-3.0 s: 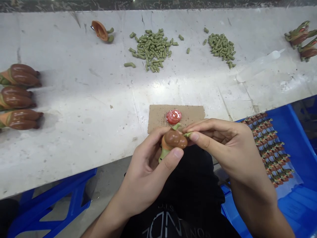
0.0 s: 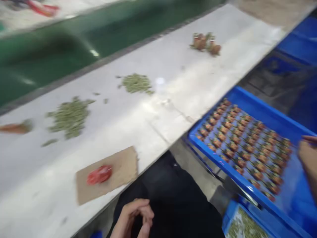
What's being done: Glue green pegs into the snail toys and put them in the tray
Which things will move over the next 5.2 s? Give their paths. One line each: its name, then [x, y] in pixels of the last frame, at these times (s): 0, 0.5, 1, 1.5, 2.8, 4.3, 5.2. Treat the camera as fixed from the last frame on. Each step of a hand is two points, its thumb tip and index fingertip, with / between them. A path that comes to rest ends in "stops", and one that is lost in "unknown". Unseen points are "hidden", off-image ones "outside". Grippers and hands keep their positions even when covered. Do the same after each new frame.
brown and green snail toy: hidden hidden hidden outside outside outside [66, 236]
small green peg: hidden hidden hidden [79, 138] [39, 231] [72, 202] [53, 229]

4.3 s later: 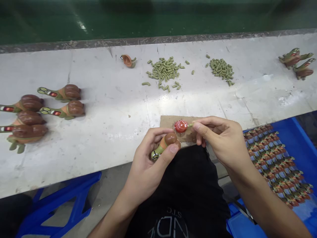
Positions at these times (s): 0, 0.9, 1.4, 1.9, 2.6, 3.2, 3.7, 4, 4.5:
brown and green snail toy: [167, 143] [179, 143] [180, 147] [181, 145] [181, 138] [168, 134] [162, 139] [171, 135] [173, 141]
small green peg: [191, 125] [189, 133] [190, 136] [191, 133] [189, 125] [175, 122] [169, 123] [177, 120] [181, 126]
small green peg: hidden hidden hidden hidden hidden hidden [202, 99] [195, 135] [194, 143]
left hand: [177, 141]/[175, 134] [186, 141]/[189, 136] [187, 147]/[190, 138] [184, 144]/[190, 136] [180, 134]/[187, 130] [171, 130]/[174, 135] [183, 139]/[170, 136] [193, 135]/[186, 135] [203, 153]/[182, 137]
right hand: [185, 126]/[190, 126] [188, 132]/[191, 131] [187, 136]/[188, 136] [188, 134]/[187, 134] [194, 115]/[189, 110] [216, 79]/[212, 79] [204, 98]/[204, 100] [191, 139]/[196, 137] [188, 146]/[193, 141]

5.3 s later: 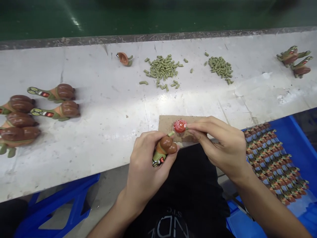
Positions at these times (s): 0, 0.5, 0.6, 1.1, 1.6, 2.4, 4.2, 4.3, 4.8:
brown and green snail toy: [165, 147] [165, 145] [165, 145] [160, 145] [172, 141] [174, 142] [293, 230] [294, 230] hidden
small green peg: [171, 134] [170, 132] [170, 132] [167, 129] [175, 126] [178, 129] hidden hidden hidden
small green peg: [186, 128] [185, 128] [185, 127] [194, 126] [190, 134] [188, 139] hidden hidden hidden
left hand: [174, 146]/[168, 140] [172, 143]/[167, 137] [173, 143]/[167, 138] [177, 146]/[165, 135] [182, 144]/[181, 134] [186, 147]/[183, 142] unknown
right hand: [191, 129]/[180, 131] [191, 130]/[179, 131] [190, 130]/[180, 131] [192, 123]/[194, 126] [188, 131]/[190, 133] [187, 137]/[188, 138] [279, 214]/[284, 219] [279, 212]/[285, 217] unknown

